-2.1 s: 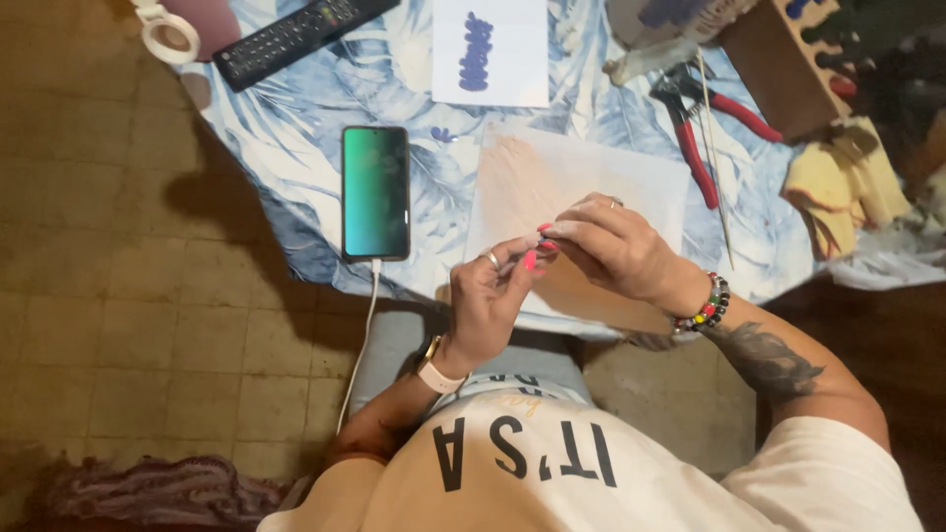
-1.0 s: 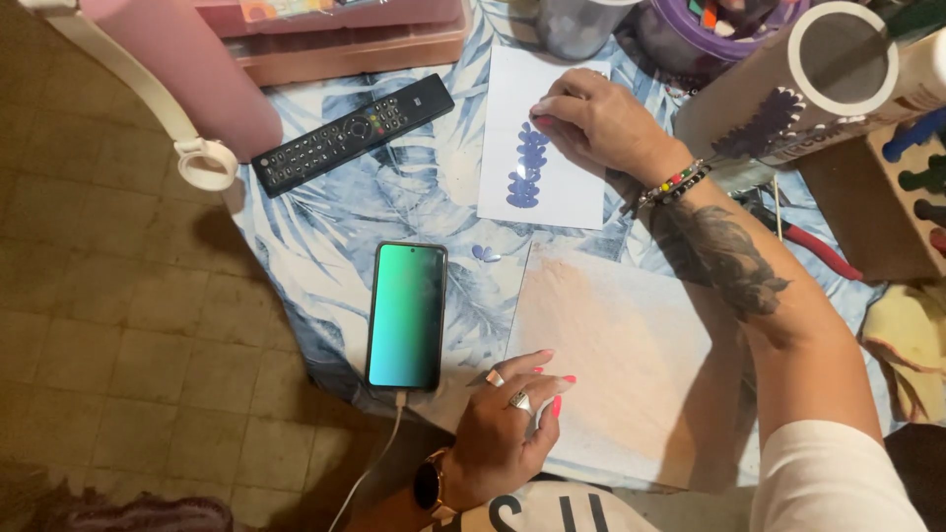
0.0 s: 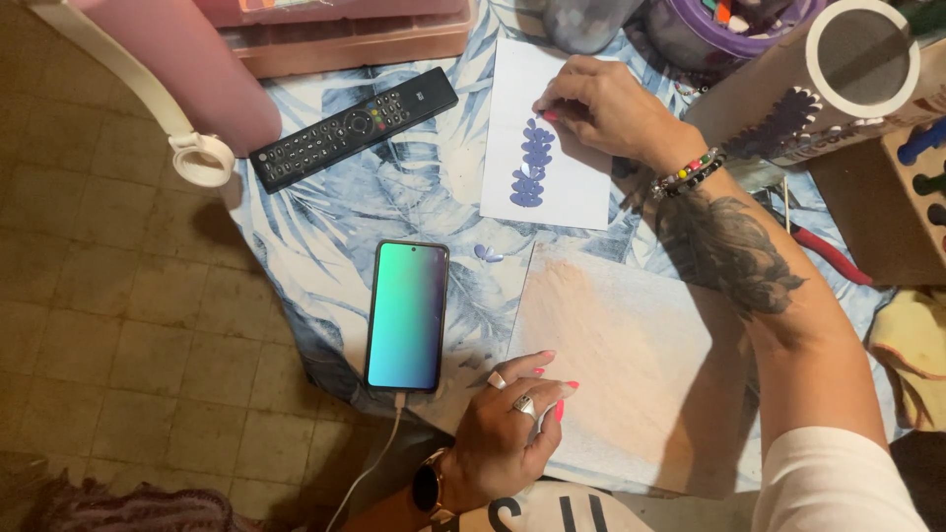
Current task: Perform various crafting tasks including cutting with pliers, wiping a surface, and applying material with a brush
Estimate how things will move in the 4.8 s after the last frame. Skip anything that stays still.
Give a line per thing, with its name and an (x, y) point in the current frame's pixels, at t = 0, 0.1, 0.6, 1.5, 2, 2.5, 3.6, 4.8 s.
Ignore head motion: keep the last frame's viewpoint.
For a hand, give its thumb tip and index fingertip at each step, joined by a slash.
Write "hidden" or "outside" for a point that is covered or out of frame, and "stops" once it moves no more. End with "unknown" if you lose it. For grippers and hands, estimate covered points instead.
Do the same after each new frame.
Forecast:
small blue petal-shaped tile: (540, 115) (538, 115) (538, 117) (534, 118) (533, 119) hidden (543, 167) (543, 167)
small blue petal-shaped tile: (492, 257) (492, 257) (492, 257) (492, 257) (492, 257) (492, 257) (568, 395) (619, 467)
left hand: (553, 404)/(570, 387) (553, 405)/(571, 388) (550, 404)/(569, 390) (551, 404)/(568, 390) (551, 402)/(567, 388) (550, 410)/(568, 395) (596, 498)/(559, 470) (626, 490)/(631, 482)
right hand: (555, 115)/(537, 108) (552, 116)/(536, 109) (553, 117)/(538, 108) (553, 117)/(534, 112) (555, 117)/(535, 109) (542, 137)/(528, 135) (567, 407)/(580, 381) (622, 461)/(594, 466)

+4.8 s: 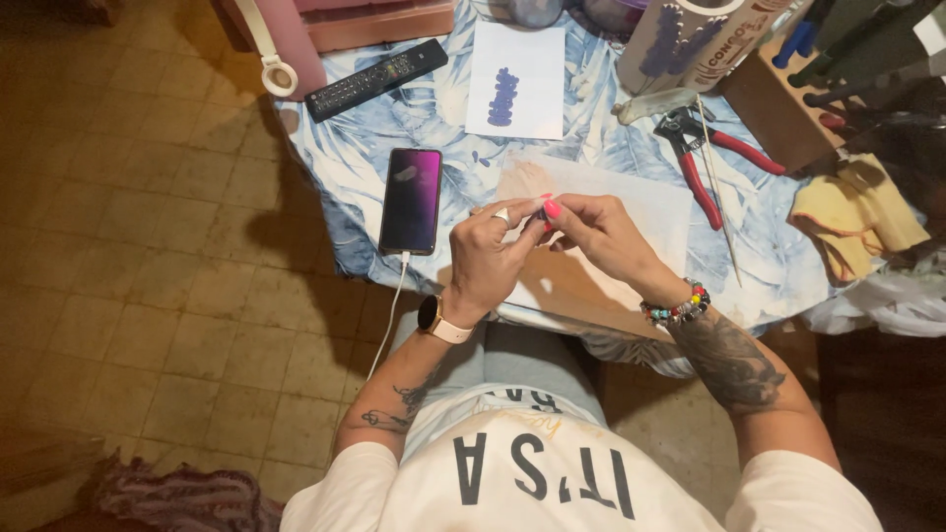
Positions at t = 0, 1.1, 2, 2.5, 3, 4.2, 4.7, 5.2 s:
small blue petal-shaped tile: (544, 213) hidden hidden hidden hidden (556, 233) hidden hidden
left hand: (546, 217)/(546, 204) (579, 327)/(564, 269) (578, 339)/(563, 267) (578, 338)/(563, 267) (583, 327)/(564, 259) (556, 239)/(558, 224) (575, 288)/(566, 259) (576, 330)/(568, 288)
right hand: (544, 204)/(532, 228) (530, 214)/(541, 216) (587, 270)/(603, 273) (509, 197)/(524, 200) (641, 256)/(652, 256) (560, 223)/(566, 255) (594, 255)/(600, 263) (557, 230)/(566, 235)

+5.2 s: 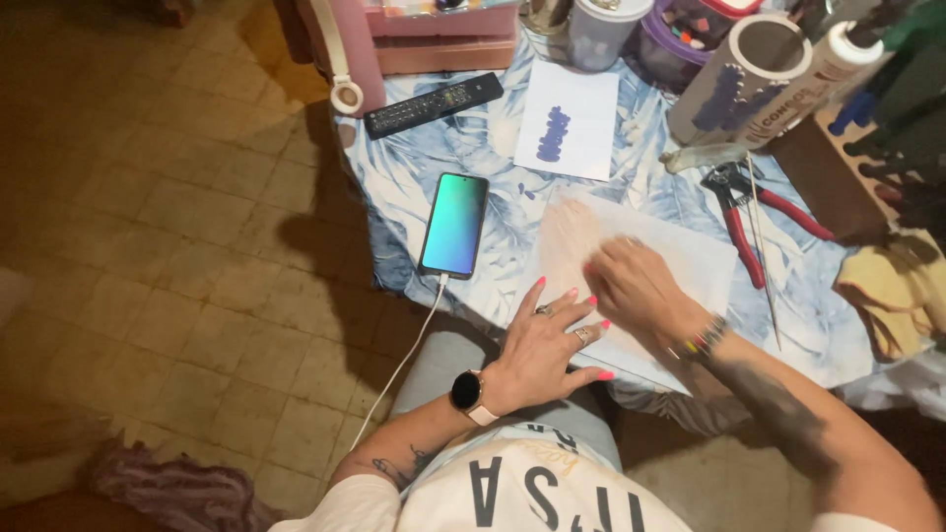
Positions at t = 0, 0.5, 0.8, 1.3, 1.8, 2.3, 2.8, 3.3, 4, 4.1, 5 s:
left hand: (607, 376)/(603, 332) (603, 378)/(602, 328) (601, 376)/(599, 332) (602, 382)/(600, 329) (601, 385)/(600, 330) (605, 387)/(602, 326) (615, 376)/(609, 321) (610, 303)/(620, 264) (614, 298)/(620, 284) (615, 301)/(613, 286) (605, 354)/(602, 319)
right hand: (596, 272)/(605, 279) (661, 350)/(666, 352) (584, 254)/(595, 260) (650, 347)/(655, 343) (624, 315)/(631, 313) (565, 245)/(578, 245) (695, 338)/(699, 330) (626, 285)/(623, 303) (624, 288)/(624, 309) (627, 287)/(627, 305) (633, 306)/(637, 303)

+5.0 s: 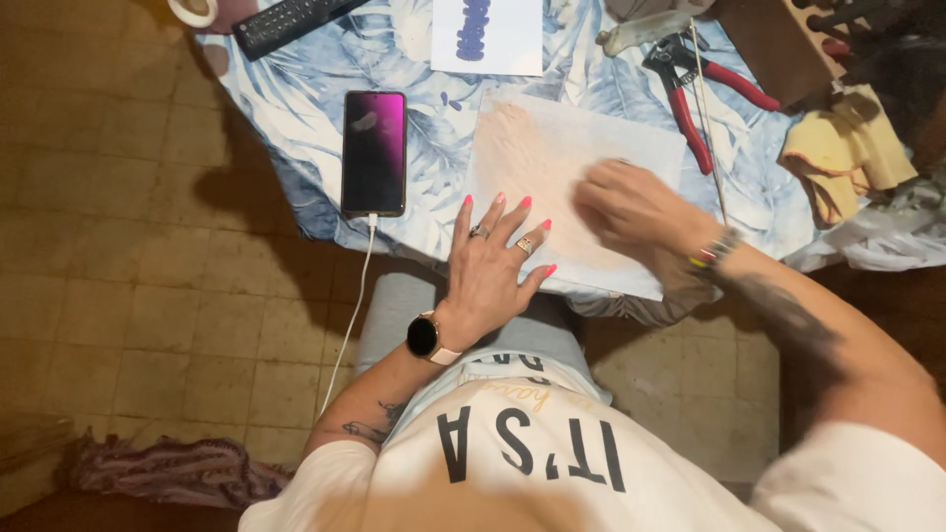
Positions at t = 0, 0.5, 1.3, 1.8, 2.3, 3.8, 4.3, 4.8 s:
left hand: (554, 269)/(547, 231) (554, 270)/(546, 234) (555, 245)/(548, 222) (549, 279)/(542, 246) (549, 287)/(542, 244) (538, 203)/(545, 176) (541, 210)/(545, 186) (543, 263)/(537, 231)
right hand: (579, 211)/(583, 207) (647, 226)/(641, 212) (568, 209)/(581, 216) (523, 206)/(517, 190) (570, 211)/(574, 211) (553, 178)/(554, 201) (552, 191)/(554, 219) (576, 220)/(583, 224)

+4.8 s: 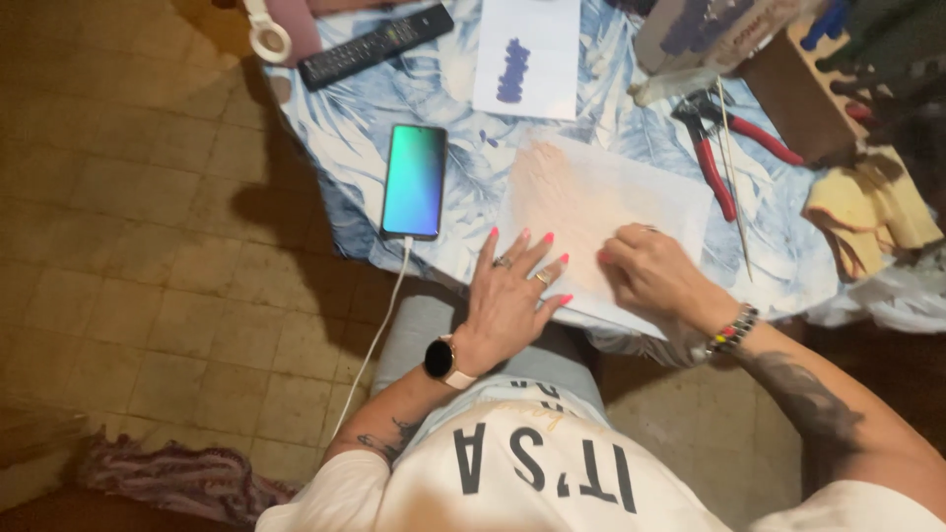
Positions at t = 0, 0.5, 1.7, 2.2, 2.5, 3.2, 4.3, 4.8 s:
left hand: (570, 298)/(565, 267) (576, 310)/(561, 266) (558, 240)/(562, 217) (563, 296)/(552, 265) (559, 301)/(550, 263) (564, 295)/(555, 255) (566, 306)/(560, 276) (560, 314)/(559, 276)
right hand: (603, 259)/(609, 263) (568, 242)/(570, 229) (568, 226)/(572, 252) (636, 290)/(642, 287) (520, 192)/(531, 199) (627, 259)/(630, 250) (641, 302)/(644, 295) (517, 192)/(530, 197)

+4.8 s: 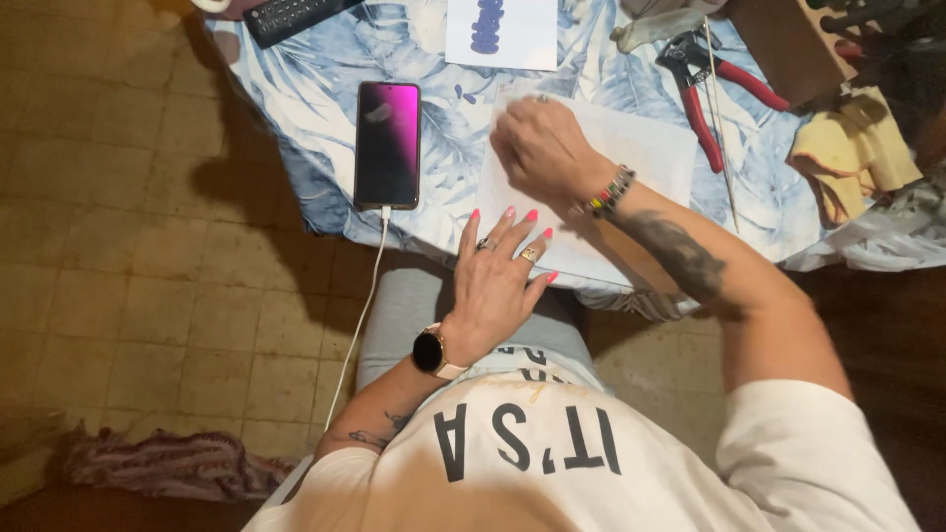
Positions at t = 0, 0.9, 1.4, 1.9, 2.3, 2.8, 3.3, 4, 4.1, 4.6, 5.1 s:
left hand: (550, 278)/(547, 239) (546, 250)/(551, 225) (545, 255)/(534, 228) (535, 299)/(524, 258) (530, 304)/(526, 254) (537, 255)/(539, 219) (537, 247)/(541, 230) (530, 288)/(523, 254) (529, 291)/(523, 253) (530, 290)/(524, 251) (541, 243)/(551, 216)
right hand: (500, 151)/(514, 156) (559, 233)/(560, 253) (552, 234)/(552, 249) (525, 228)/(529, 225) (551, 246)/(552, 238) (561, 233)/(567, 245) (549, 232)/(551, 249) (522, 231)/(529, 227) (499, 170)/(507, 182) (596, 238)/(595, 233) (557, 228)/(558, 246)

